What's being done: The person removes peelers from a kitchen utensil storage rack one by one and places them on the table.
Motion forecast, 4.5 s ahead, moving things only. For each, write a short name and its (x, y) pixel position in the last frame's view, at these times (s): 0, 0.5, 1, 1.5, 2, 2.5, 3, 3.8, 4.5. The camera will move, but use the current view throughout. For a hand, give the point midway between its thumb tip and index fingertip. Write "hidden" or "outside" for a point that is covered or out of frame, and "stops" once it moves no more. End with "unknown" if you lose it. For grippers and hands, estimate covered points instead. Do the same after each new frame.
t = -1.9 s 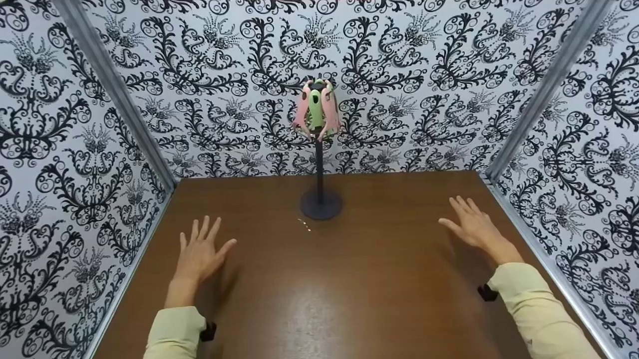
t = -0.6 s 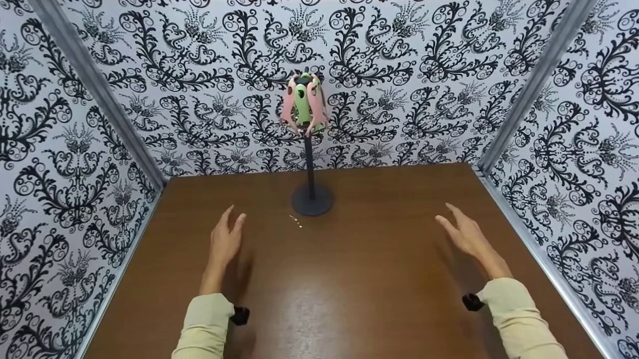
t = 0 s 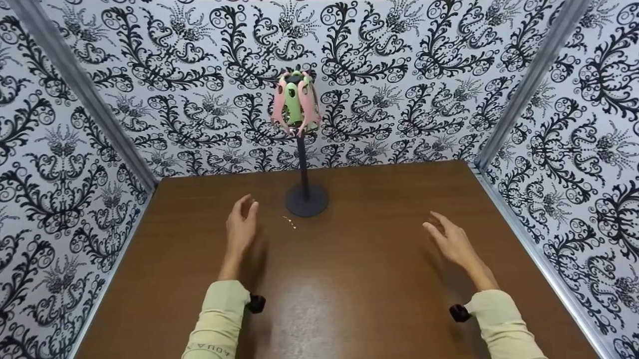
black utensil rack with hanging peelers: (301, 145) (301, 145) (301, 145) (301, 145) (301, 145) (301, 145) (301, 145) (301, 149) (302, 166)
left hand: (255, 202) (277, 196) (287, 188) (292, 173) (300, 159) (303, 152) (309, 153) (310, 159) (311, 175)
right hand: (431, 220) (420, 232) (406, 239) (401, 251) (396, 259) (392, 264) stops

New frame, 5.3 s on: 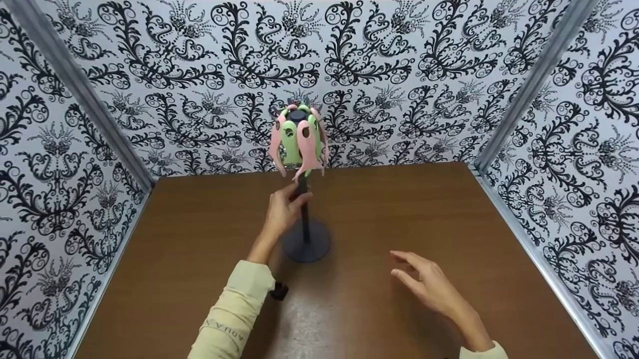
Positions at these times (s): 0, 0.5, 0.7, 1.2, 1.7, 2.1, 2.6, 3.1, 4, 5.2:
black utensil rack with hanging peelers: (302, 184) (298, 194) (296, 198) (292, 208) (291, 216) (292, 224) (291, 230) stops
pink peeler: (323, 141) (321, 148) (319, 152) (315, 161) (314, 170) (315, 177) (313, 184) stops
left hand: (312, 194) (308, 204) (307, 209) (303, 217) (302, 225) (302, 234) (301, 243) stops
right hand: (394, 265) (391, 261) (391, 259) (388, 251) (384, 237) (380, 226) (370, 206) (358, 184) (332, 172) (305, 178)

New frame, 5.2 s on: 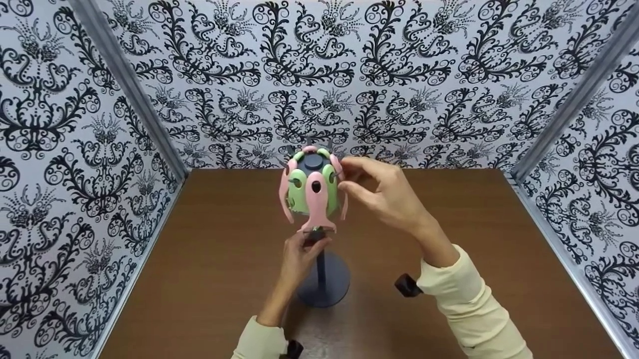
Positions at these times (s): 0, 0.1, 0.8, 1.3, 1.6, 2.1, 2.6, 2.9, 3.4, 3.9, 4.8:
pink peeler: (343, 185) (343, 186) (349, 187) (353, 186) (360, 185) (368, 181) (376, 177) (377, 174) (383, 171) (396, 169) (409, 172)
right hand: (339, 179) (339, 179) (343, 187) (346, 188) (353, 188) (361, 185) (368, 179) (370, 177) (375, 173) (391, 171) (406, 175)

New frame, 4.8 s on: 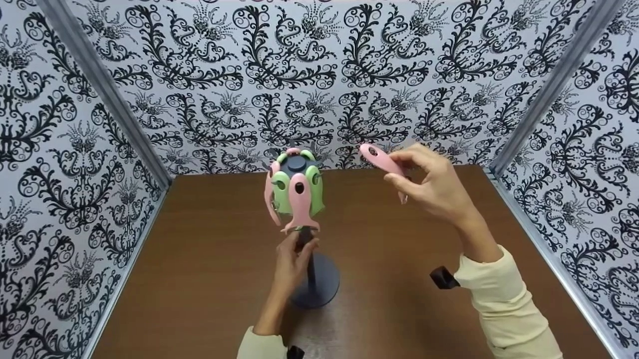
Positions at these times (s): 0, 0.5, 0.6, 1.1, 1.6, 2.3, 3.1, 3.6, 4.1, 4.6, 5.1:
pink peeler: (392, 170) (395, 170) (396, 171) (392, 179) (385, 195) (371, 214) (365, 227) (361, 234) (356, 242) (351, 246) (349, 246)
right hand: (390, 172) (392, 174) (393, 175) (390, 182) (383, 196) (372, 217) (366, 229) (363, 238) (357, 245) (352, 248) (349, 250)

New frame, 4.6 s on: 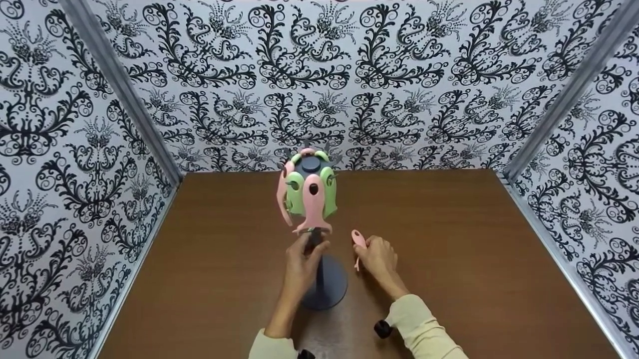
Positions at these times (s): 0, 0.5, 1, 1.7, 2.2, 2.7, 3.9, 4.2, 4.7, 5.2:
right hand: (362, 250) (358, 252) (355, 253) (354, 252) (359, 249) (372, 236) (367, 188) (362, 184) (353, 181) (345, 180)

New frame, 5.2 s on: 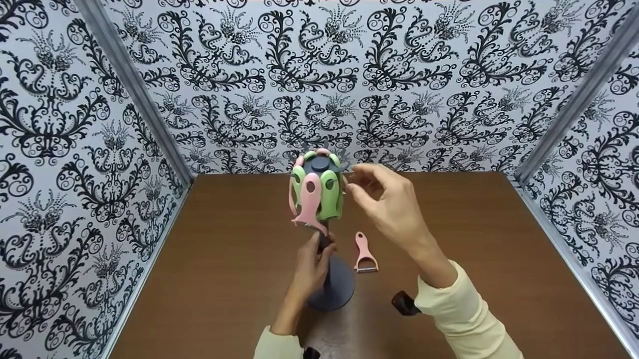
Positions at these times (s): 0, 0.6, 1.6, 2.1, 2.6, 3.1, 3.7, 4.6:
green peeler: (340, 179) (342, 181) (341, 182) (344, 183) (344, 183) (348, 184) (352, 188) (347, 185)

